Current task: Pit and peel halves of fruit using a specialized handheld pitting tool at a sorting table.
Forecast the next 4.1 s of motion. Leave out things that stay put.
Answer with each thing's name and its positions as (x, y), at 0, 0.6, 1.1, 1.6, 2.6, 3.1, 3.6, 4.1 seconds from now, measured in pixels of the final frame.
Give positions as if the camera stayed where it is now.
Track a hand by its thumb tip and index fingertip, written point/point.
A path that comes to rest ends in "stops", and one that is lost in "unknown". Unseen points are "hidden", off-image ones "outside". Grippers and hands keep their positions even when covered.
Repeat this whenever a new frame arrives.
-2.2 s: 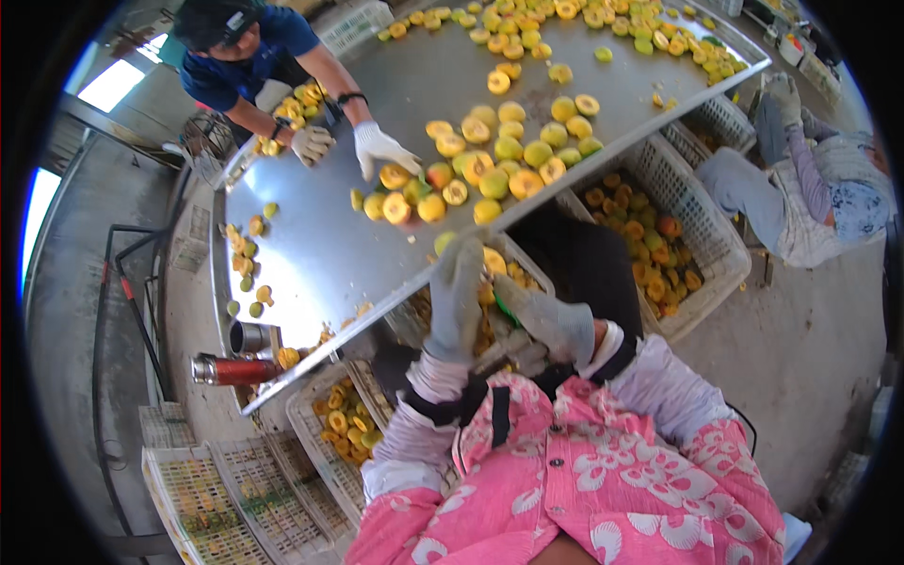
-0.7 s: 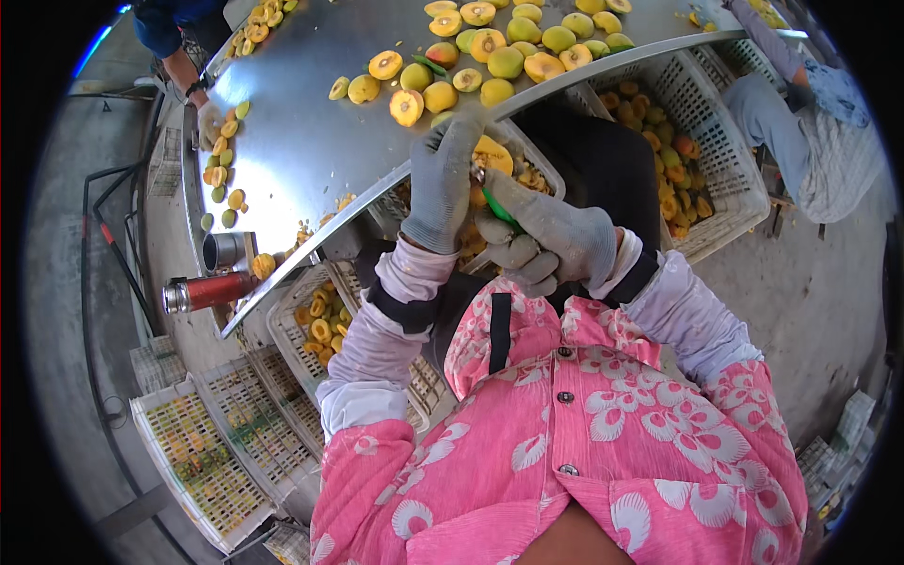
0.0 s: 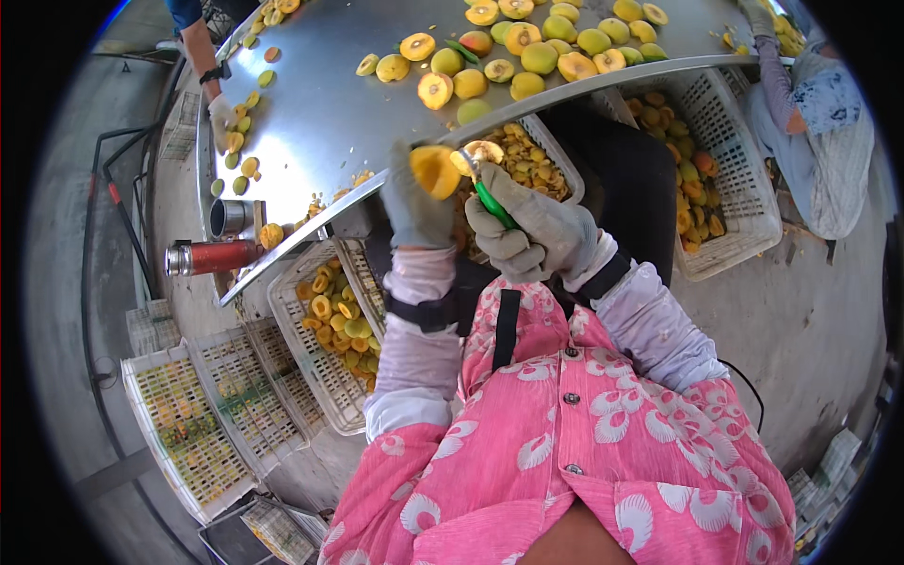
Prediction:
green-handled pitting tool: (487, 198) (516, 179) (601, 99) (650, 120) (660, 124) (538, 173) (530, 188) (534, 138)
orange peach half: (435, 89) (439, 82) (587, 88) (682, 84) (720, 83) (492, 129) hidden hidden
yellow peach half: (470, 83) (470, 83) (470, 83) (470, 83) (470, 83) (470, 83) (470, 83) (494, 75)
left hand: (419, 154)/(426, 152) (447, 91)/(417, 68) (575, 92)/(562, 65) (627, 46)/(646, 64) (676, 43)/(688, 69) (427, 119)/(472, 115) (465, 109)/(443, 96) (468, 50)/(497, 61)
right hand: (497, 171)/(506, 232) (513, 186)/(530, 187) (596, 98)/(576, 117) (654, 126)/(640, 133) (676, 113)/(654, 162) (552, 155)/(556, 216) (521, 185)/(540, 200) (537, 145)/(525, 156)

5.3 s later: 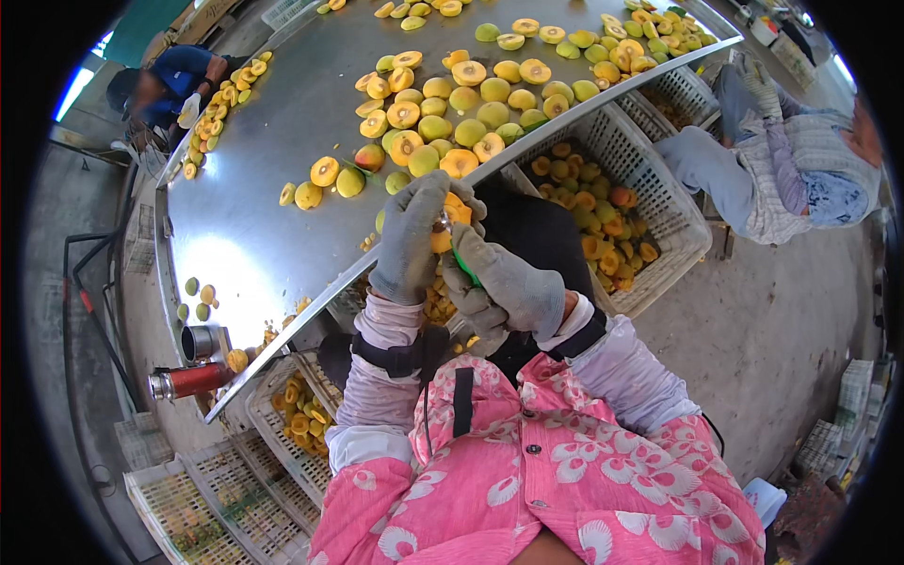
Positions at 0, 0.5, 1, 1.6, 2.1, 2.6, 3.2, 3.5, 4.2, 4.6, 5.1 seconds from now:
green-handled pitting tool: (459, 254) (446, 275) (386, 326) (461, 257) (711, 215) (703, 207) (631, 158) (686, 182) (676, 215) (706, 145) (550, 63)
yellow peach half: (451, 219) (438, 237) (358, 302) hidden hidden hidden hidden hidden hidden hidden hidden
bunch of peach halves: (384, 102) (384, 102) (384, 102) (384, 102) (384, 102) (384, 102) (384, 102) (376, 111) (422, 119) (419, 134) (400, 144)
left hand: (427, 175)/(468, 199) (423, 207)/(450, 216) (343, 291)/(363, 285) (406, 301)/(404, 295) (447, 270)/(440, 260) (354, 220)/(354, 219) (368, 148)/(362, 153) (360, 98)/(335, 94) (416, 98)/(402, 82) (396, 122)/(389, 108) (435, 113)/(422, 95)
right hand: (462, 231)/(464, 280) (450, 251)/(460, 301) (389, 302)/(404, 345) (458, 265)/(476, 266) (707, 211)/(698, 219) (691, 194)/(692, 199) (626, 165)/(624, 167) (683, 187)/(681, 189) (670, 211)/(667, 221) (687, 134)/(685, 138) (546, 70)/(559, 75)

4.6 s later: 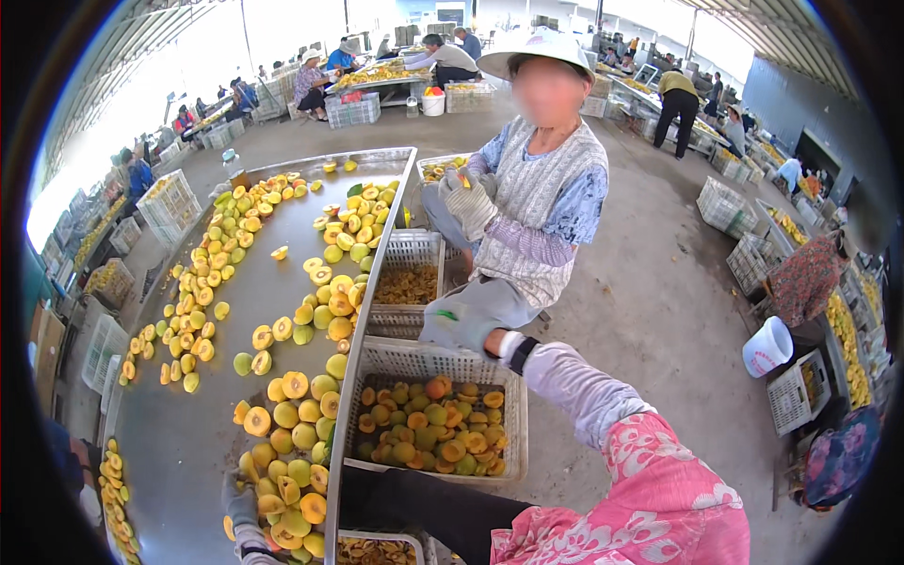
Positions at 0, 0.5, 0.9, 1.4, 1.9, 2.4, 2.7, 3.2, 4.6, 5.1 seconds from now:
green-handled pitting tool: (445, 315) (291, 427) (379, 462) (371, 505) (370, 522) (366, 515) (353, 528) outside (342, 520) (360, 531)
yellow peach half: hidden hidden (277, 471) (315, 514) (353, 522) (350, 518) (338, 523) (351, 549) hidden hidden
yellow peach half: hidden hidden hidden outside outside outside outside outside (314, 552) (337, 552)
bunch of peach halves: (268, 487) (266, 508) (249, 515) stops
left hand: (245, 483)/(232, 476) (263, 457)/(243, 449) (281, 475)/(261, 469) (289, 525)/(295, 491) (313, 527)/(330, 495) (308, 501)/(334, 483) (302, 526)/(310, 497) (323, 539)/(341, 532) (297, 546)/(288, 538) (333, 551)/(311, 540)
right hand: (425, 328)/(428, 326) (293, 441)/(304, 424) (383, 473)/(388, 470) (384, 510)/(389, 516) (375, 524)/(390, 535) (370, 521)/(392, 535) (357, 526)/(384, 548) (369, 554)/outside (338, 536)/(344, 528) (363, 541)/(364, 549)

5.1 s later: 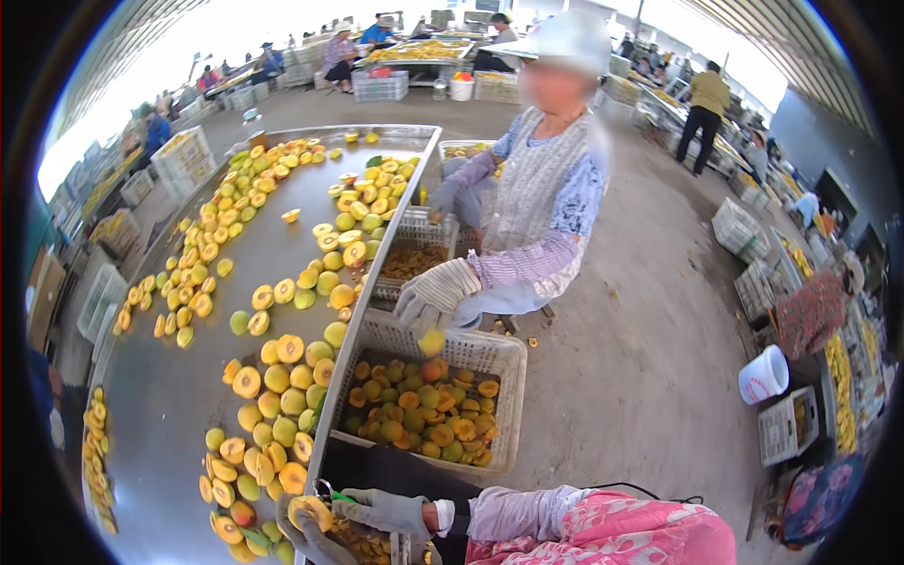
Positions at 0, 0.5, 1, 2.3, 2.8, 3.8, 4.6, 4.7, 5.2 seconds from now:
green-handled pitting tool: (336, 496) (333, 545) outside outside outside (329, 539) (332, 550) (339, 552) (345, 540)
yellow peach half: (309, 514) (314, 556) outside outside outside hidden hidden hidden hidden
yellow peach half: (238, 543) (238, 543) (238, 543) (238, 543) (238, 543) (238, 543) outside outside outside
left hand: (305, 513)/(285, 499) (278, 555)/(292, 527) outside (299, 554)/(312, 544) outside/(323, 554) (250, 564)/(231, 563) outside/(274, 558) outside/(295, 558) outside
right hand: (337, 507)/(337, 515) (349, 554)/(347, 547) outside outside outside (328, 548)/(338, 534) (336, 554)/(346, 543) (346, 558)/(355, 547) (347, 548)/(359, 541)

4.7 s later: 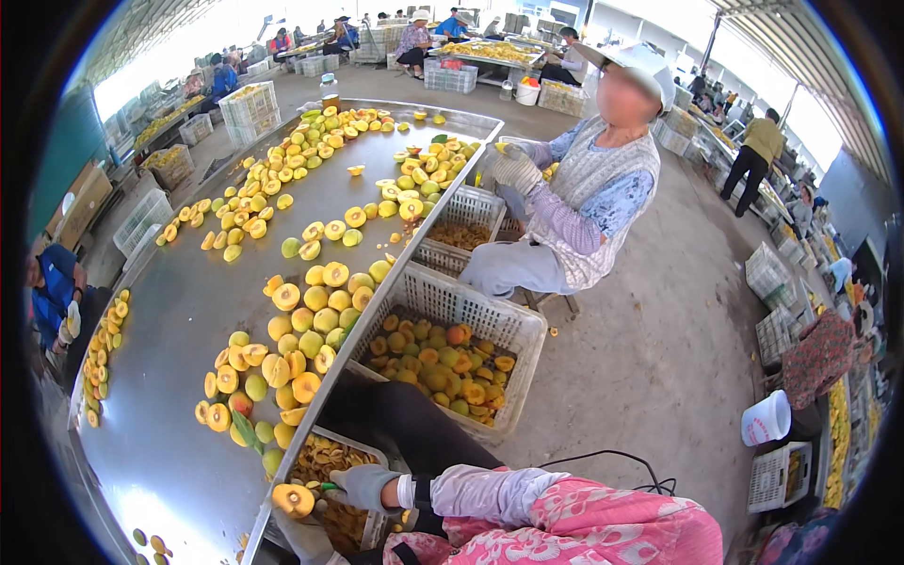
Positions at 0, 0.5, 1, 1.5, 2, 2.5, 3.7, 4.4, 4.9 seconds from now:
green-handled pitting tool: (325, 486) (334, 475) (328, 501) (328, 533) (321, 526) (334, 518) (332, 534) (336, 540) (341, 548)
yellow peach half: (292, 500) (283, 508) (305, 521) (300, 498) (293, 513) (304, 521) (323, 522) stops
left hand: (271, 497)/(281, 480) (256, 512)/(277, 488) (278, 522)/(288, 506) (298, 505)/(298, 496) (273, 519)/(271, 505) (273, 532)/(287, 502) (287, 513)/(309, 501) (275, 513)/(303, 497) (283, 518)/(311, 501)
right hand: (330, 492)/(342, 485) (334, 482)/(347, 479) (331, 505)/(353, 525) (321, 520)/(341, 545) (315, 527)/(335, 541) (336, 530)/(342, 524) (331, 525)/(367, 552) stops

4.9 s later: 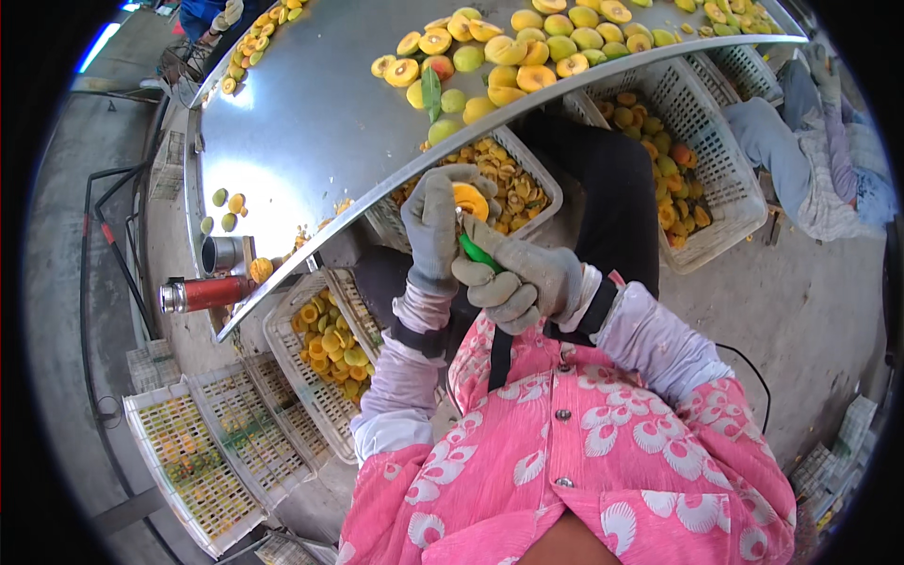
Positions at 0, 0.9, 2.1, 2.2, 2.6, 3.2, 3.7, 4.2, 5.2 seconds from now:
green-handled pitting tool: (472, 247) (502, 207) (467, 201) (464, 201) (467, 206) (466, 223) (496, 212) (461, 160) (479, 220)
green-skinned peach half: (444, 134) hidden (456, 183) (457, 182) (467, 191) hidden hidden hidden hidden
yellow-green peach half: (420, 95) (420, 95) (420, 95) (420, 95) (420, 95) (420, 95) (424, 95) (431, 137) (473, 177)
left hand: (431, 175)/(475, 178) (440, 132)/(432, 127) (405, 173)/(455, 155) (407, 177)/(453, 151) (438, 155)/(476, 167) (321, 273)/(319, 271) (439, 107)/(420, 84) (397, 127)/(439, 126) (446, 148)/(480, 150)
right hand: (477, 217)/(496, 271) (497, 209)/(511, 213) (472, 210)/(468, 225) (468, 212)/(459, 234) (468, 211)/(475, 249) (462, 201)/(476, 250) (492, 213)/(513, 215) (467, 168)/(462, 187) (486, 194)/(495, 252)

